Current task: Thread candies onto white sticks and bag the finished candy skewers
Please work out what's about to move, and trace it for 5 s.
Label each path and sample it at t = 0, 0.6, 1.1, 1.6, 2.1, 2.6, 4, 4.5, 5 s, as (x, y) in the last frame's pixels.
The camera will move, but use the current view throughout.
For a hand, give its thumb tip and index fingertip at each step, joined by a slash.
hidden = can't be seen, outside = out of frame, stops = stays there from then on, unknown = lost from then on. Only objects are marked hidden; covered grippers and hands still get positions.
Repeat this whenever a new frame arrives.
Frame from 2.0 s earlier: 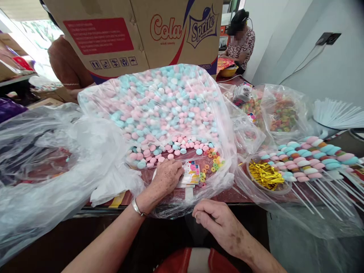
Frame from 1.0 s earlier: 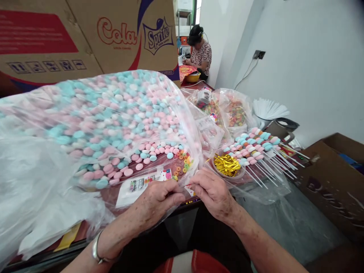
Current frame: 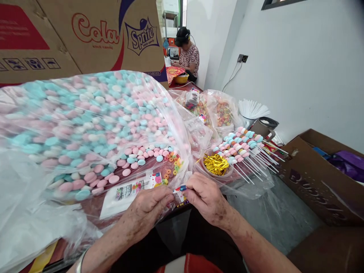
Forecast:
clear printed candy sleeve: (175, 199) (173, 197) (168, 196) (162, 200) (160, 200) (159, 204) (165, 205) (163, 205) (165, 210)
pastel candy skewer with white and yellow pieces: hidden hidden (240, 149) (203, 177) (204, 185) (202, 188) (204, 181) (202, 188) (197, 196)
left hand: (171, 199)/(171, 205) (171, 195)/(173, 201) (168, 193)/(170, 198) (167, 195)/(168, 201) (165, 193)/(166, 201) (165, 192)/(163, 200) (171, 199)/(168, 205) (170, 196)/(167, 203) (174, 201)/(172, 210)
right hand: (185, 190)/(187, 199) (242, 160)/(238, 155) (261, 160)/(255, 159) (233, 180)/(227, 179) (238, 186)/(230, 187) (235, 186)/(229, 189) (236, 181)/(230, 183) (235, 188)/(230, 192) (228, 188)/(224, 193)

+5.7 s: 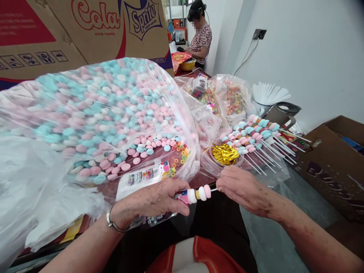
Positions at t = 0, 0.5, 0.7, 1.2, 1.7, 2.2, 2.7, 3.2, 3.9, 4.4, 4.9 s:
clear printed candy sleeve: (165, 209) (151, 181) (150, 168) (142, 169) (149, 165) (147, 169) (148, 170) (151, 166) (152, 168) (153, 161) (152, 165)
pastel candy skewer with white and yellow pieces: (192, 196) (171, 187) (179, 178) (163, 185) (168, 180) (170, 182) (173, 181) stops
left hand: (191, 212)/(188, 206) (199, 203)/(212, 184) (176, 212)/(181, 210) (149, 159)/(147, 157) (166, 162)/(165, 167) (150, 153)/(150, 157) (148, 155)/(150, 158) (154, 153)/(159, 159) (152, 155)/(155, 161) (146, 153)/(157, 155) (154, 157)/(158, 160)
right hand: (221, 189)/(223, 198) (207, 194)/(204, 202) (205, 189)/(202, 196) (187, 202)/(187, 208) (192, 199)/(188, 202) (195, 198)/(191, 204) (199, 196)/(194, 199) (191, 194)/(190, 204) (195, 198)/(191, 202) (193, 193)/(191, 204) (194, 197)/(191, 201)

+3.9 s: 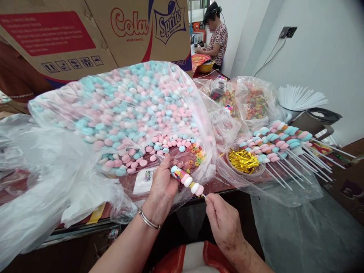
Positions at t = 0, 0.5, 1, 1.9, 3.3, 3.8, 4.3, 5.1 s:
clear printed candy sleeve: (168, 166) (170, 159) (169, 163) (181, 170) (196, 162) hidden hidden (186, 213)
pastel candy skewer with white and yellow pieces: (187, 180) (187, 178) (187, 180) (182, 172) (196, 160) hidden hidden (187, 209)
left hand: (169, 154)/(172, 159) (164, 151)/(175, 154) (171, 155)/(175, 159) (177, 152)/(181, 154) unknown
right hand: (210, 201)/(205, 205) (207, 196)/(204, 207) (209, 201)/(205, 204) (202, 191)/(199, 202) (204, 182)/(202, 192) (197, 203)/(195, 210) (206, 203)/(207, 212) (246, 159)/(245, 162)

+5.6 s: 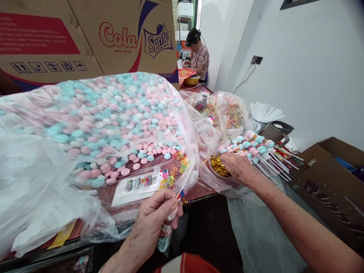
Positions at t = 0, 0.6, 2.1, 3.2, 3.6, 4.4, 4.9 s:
clear printed candy sleeve: (168, 226) (164, 226) (160, 236) (165, 254) (138, 229) hidden hidden
pastel candy skewer with white and yellow pieces: (168, 224) (164, 225) (162, 234) (165, 254) (138, 227) hidden hidden
gold twist tie: hidden (220, 160) hidden hidden (137, 220) hidden hidden
left hand: (178, 199)/(177, 209) (174, 199)/(172, 209) (184, 211)/(186, 214) (114, 200)/(158, 201) (117, 210)/(129, 204) unknown
right hand: (224, 160)/(222, 163) (224, 161)/(220, 162) (186, 210)/(181, 212) (165, 194)/(166, 204) (146, 220)/(143, 232) (136, 264)/outside (152, 255)/(153, 271)

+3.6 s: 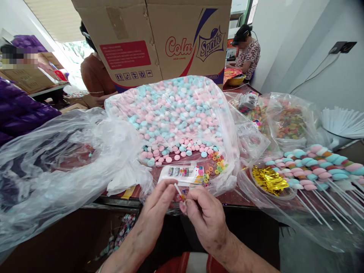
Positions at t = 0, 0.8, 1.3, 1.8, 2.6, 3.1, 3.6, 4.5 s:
clear printed candy sleeve: (181, 173) (181, 173) (181, 173) (186, 173) (216, 196) (217, 202) (210, 198) (199, 190)
pastel candy skewer with a red piece: hidden hidden hidden hidden hidden hidden (330, 163) (249, 181)
right hand: (191, 200)/(187, 209) (175, 232)/(176, 245) (186, 232)/(186, 246) (194, 224)/(194, 237) (226, 193)/(220, 195) (235, 192)/(235, 205) (334, 179)/(331, 173) (295, 196)/(283, 187)

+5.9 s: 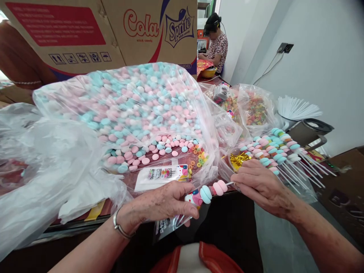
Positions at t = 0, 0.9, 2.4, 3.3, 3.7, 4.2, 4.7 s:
clear printed candy sleeve: (179, 213) (174, 216) (175, 209) (159, 171) (158, 172) (162, 168) (158, 168)
pastel candy skewer with a red piece: (206, 195) (199, 203) (190, 207) (180, 188) (175, 187) (175, 184) (172, 188)
left hand: (200, 213)/(198, 210) (199, 223)/(195, 207) (181, 202)/(198, 192) (167, 158)/(166, 157) (169, 158)/(167, 162) (172, 159)/(173, 163) (169, 157)/(168, 166)
right hand: (241, 181)/(235, 186) (232, 193)/(234, 204) (219, 210)/(228, 224) (203, 213)/(208, 228) (201, 210)/(192, 210) (193, 211)/(192, 224) (195, 210)/(186, 205)

